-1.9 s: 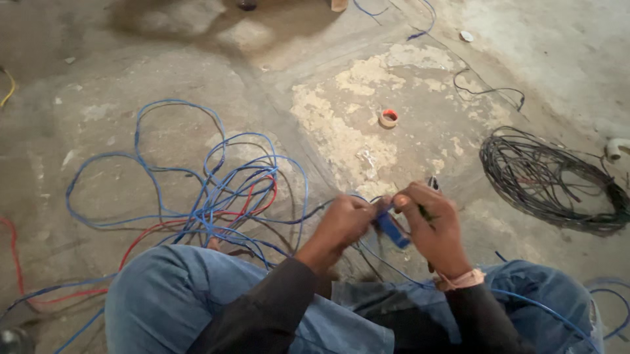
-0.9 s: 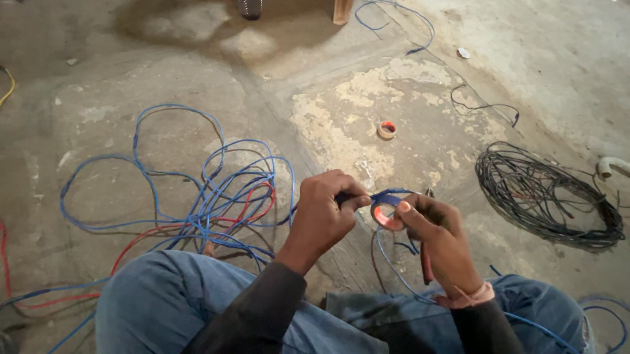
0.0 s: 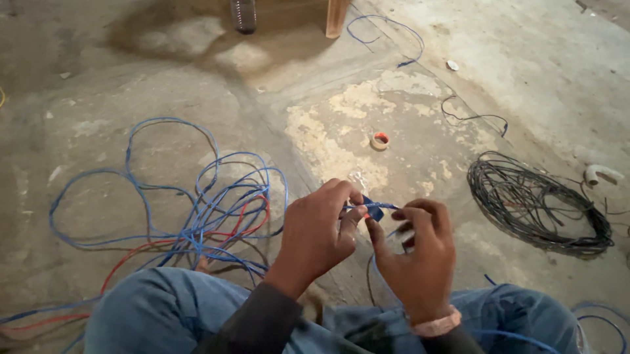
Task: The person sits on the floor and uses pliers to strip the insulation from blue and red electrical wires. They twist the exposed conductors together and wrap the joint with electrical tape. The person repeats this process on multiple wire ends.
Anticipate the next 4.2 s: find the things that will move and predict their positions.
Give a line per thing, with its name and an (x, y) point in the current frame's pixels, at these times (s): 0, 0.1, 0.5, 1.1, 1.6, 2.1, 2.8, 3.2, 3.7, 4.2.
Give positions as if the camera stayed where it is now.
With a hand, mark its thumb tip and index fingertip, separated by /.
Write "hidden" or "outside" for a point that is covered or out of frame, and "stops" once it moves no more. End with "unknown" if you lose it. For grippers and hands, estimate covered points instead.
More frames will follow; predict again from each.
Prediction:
blue electrical tape roll: (372, 209) (370, 207) (369, 220) (364, 209) (370, 216) (370, 211) (392, 204) (374, 223) (400, 211) (391, 213)
long blue wire: (210, 216) (209, 217) (212, 212) (217, 215) (214, 209) (216, 212) (216, 214) (220, 211) (223, 208) (218, 212)
left hand: (363, 211)/(359, 202) (362, 209)/(358, 199) (355, 209)/(348, 211) (357, 224)/(352, 218) (366, 215)/(361, 210) (350, 216)/(348, 215) (344, 231)/(351, 222) (356, 222)/(348, 213) (348, 226)/(366, 203) (374, 203)/(367, 210)
right hand: (372, 223)/(395, 215) (373, 224)/(396, 210) (363, 231)/(370, 222) (362, 258)/(362, 210) (368, 227)/(397, 205) (366, 233)/(382, 203) (410, 251)/(401, 205) (362, 236)/(375, 222) (401, 216)/(449, 200) (387, 215)/(418, 207)

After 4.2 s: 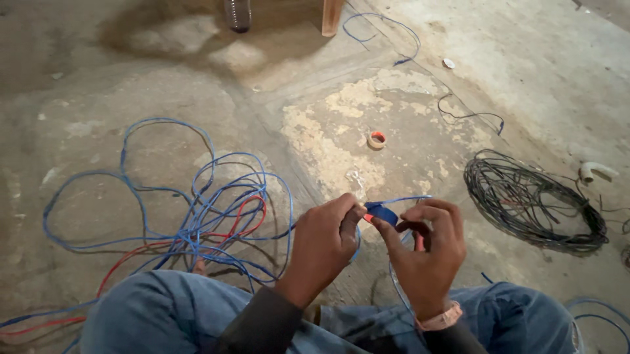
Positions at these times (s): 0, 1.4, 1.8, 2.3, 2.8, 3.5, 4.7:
blue electrical tape roll: (380, 215) (396, 228) (390, 204) (373, 213) (385, 211) (380, 200) (371, 208)
left hand: (362, 206)/(356, 213) (371, 224)/(373, 214) (350, 228)/(373, 207) (346, 220)/(354, 204) (357, 213)/(360, 206) (363, 229)/(362, 227) (362, 231)/(362, 202)
right hand: (376, 218)/(406, 210) (376, 230)/(394, 224) (394, 218)/(412, 215) (375, 222)/(388, 224) (383, 214)/(392, 196) (386, 231)/(391, 201) (373, 246)/(374, 238)

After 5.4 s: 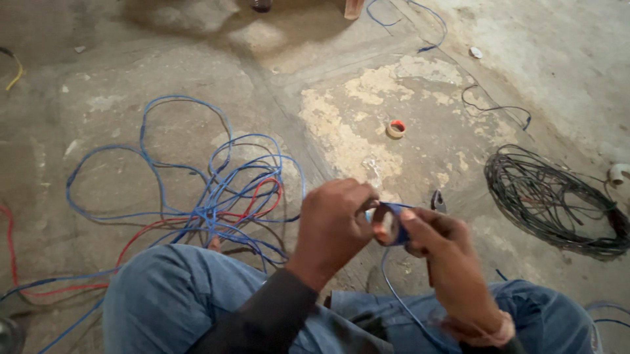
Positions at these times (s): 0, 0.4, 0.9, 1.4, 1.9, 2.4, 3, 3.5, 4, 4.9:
blue electrical tape roll: (390, 224) (393, 212) (396, 232) (369, 245) (434, 249) (508, 254) (488, 250) (419, 234) (582, 245) (479, 245)
long blue wire: (222, 197) (232, 193) (226, 195) (220, 197) (205, 203) (230, 194) (219, 194) (235, 197) (237, 191) (224, 188)
red wire: (159, 223) (159, 223) (159, 223) (159, 223) (159, 223) (159, 223) (159, 223) (159, 223) (159, 223) (265, 201)
left hand: (379, 209)/(371, 205) (377, 226)/(388, 211) (381, 215)/(380, 214) (367, 181)/(349, 209) (296, 163)/(293, 179) (317, 191)/(303, 178) (61, 187)/(52, 185) (389, 239)/(377, 237) (113, 118)/(120, 120) (249, 231)/(242, 170)
right hand: (408, 214)/(394, 218) (399, 236)/(396, 207) (408, 202)/(378, 213) (365, 230)/(360, 234) (330, 279)/(329, 277) (556, 237)/(501, 211) (504, 225)/(494, 230) (432, 202)/(420, 216) (599, 222)/(589, 225) (495, 212)/(482, 219)

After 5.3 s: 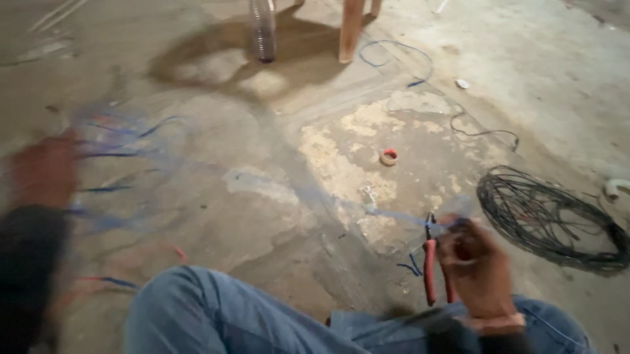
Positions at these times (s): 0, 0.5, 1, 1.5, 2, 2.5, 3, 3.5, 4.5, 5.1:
blue electrical tape roll: (463, 248) (441, 249) (421, 251) (567, 269) (410, 261) (499, 253) (463, 253) (474, 247) hidden (371, 252)
long blue wire: (113, 162) (86, 185) (65, 201) (28, 211) (57, 210) (85, 193) (103, 179) (132, 191) (126, 198) (123, 195)
red wire: (108, 246) (122, 229) stops
left hand: (91, 154)/(79, 165) (370, 231)/(361, 230) (310, 204)/(314, 200) (168, 156)/(156, 150) (350, 245)/(351, 199) (288, 174)/(281, 174) (190, 164)/(143, 135) (300, 208)/(316, 192) (390, 245)/(388, 235) (339, 203)/(340, 206)
right hand: (468, 223)/(456, 219) (383, 231)/(371, 226) (416, 240)/(411, 229) (538, 232)/(523, 232) (415, 240)/(404, 243) (505, 224)/(503, 229) (473, 230)/(458, 231) (484, 219)/(476, 228) (383, 255)/(376, 249) (359, 255)/(369, 234)

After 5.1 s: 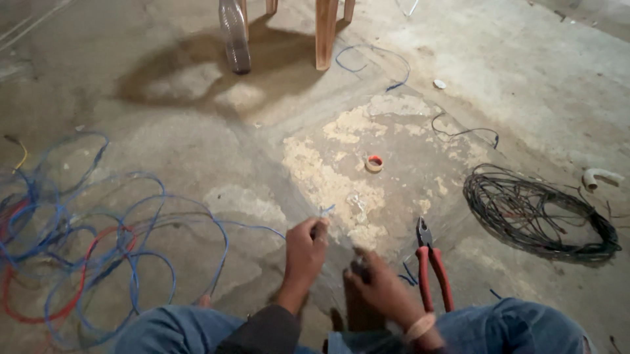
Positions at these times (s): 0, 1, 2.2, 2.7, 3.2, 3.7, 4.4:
blue electrical tape roll: (360, 268) hidden hidden (361, 292) stops
long blue wire: (79, 231) (91, 226) (85, 234) (86, 233) (83, 232) (81, 238) (94, 231)
red-handled pliers: (429, 261) (362, 257) (360, 259) (367, 258) stops
left hand: (325, 220)/(326, 222) (329, 220)/(328, 223) (350, 230)/(347, 231) (356, 230)/(354, 230) (367, 234)/(360, 234) (362, 233)/(364, 240) (358, 235)/(353, 232)
right hand: (349, 272)/(357, 249) (365, 280)/(352, 267) (368, 279)/(356, 262) (362, 281)/(358, 267) (367, 279)/(367, 274) (380, 277)/(373, 246) (377, 287)/(361, 274)

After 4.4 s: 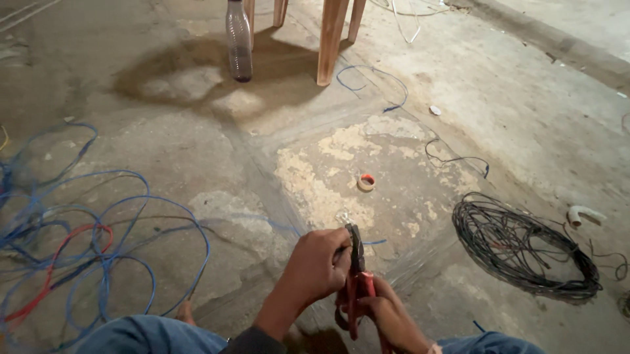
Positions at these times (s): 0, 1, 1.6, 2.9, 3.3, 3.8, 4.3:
long blue wire: (71, 226) (62, 232) (58, 219) (84, 219) (79, 223) (63, 228) (47, 219)
red-handled pliers: (359, 278) (372, 271) (353, 282) (407, 279) (401, 274) (387, 284) (353, 281)
left hand: (347, 250)/(343, 247) (353, 273)/(349, 280) (279, 202)/(284, 150) (397, 271)/(355, 266) (392, 255)/(357, 264) (335, 220)/(336, 246) (304, 222)/(308, 238)
right hand: (362, 305)/(348, 291) (369, 289)/(357, 271) (354, 311)/(346, 288) (400, 303)/(401, 284) (383, 287)/(389, 276) (382, 293)/(376, 287) (352, 267)/(357, 278)

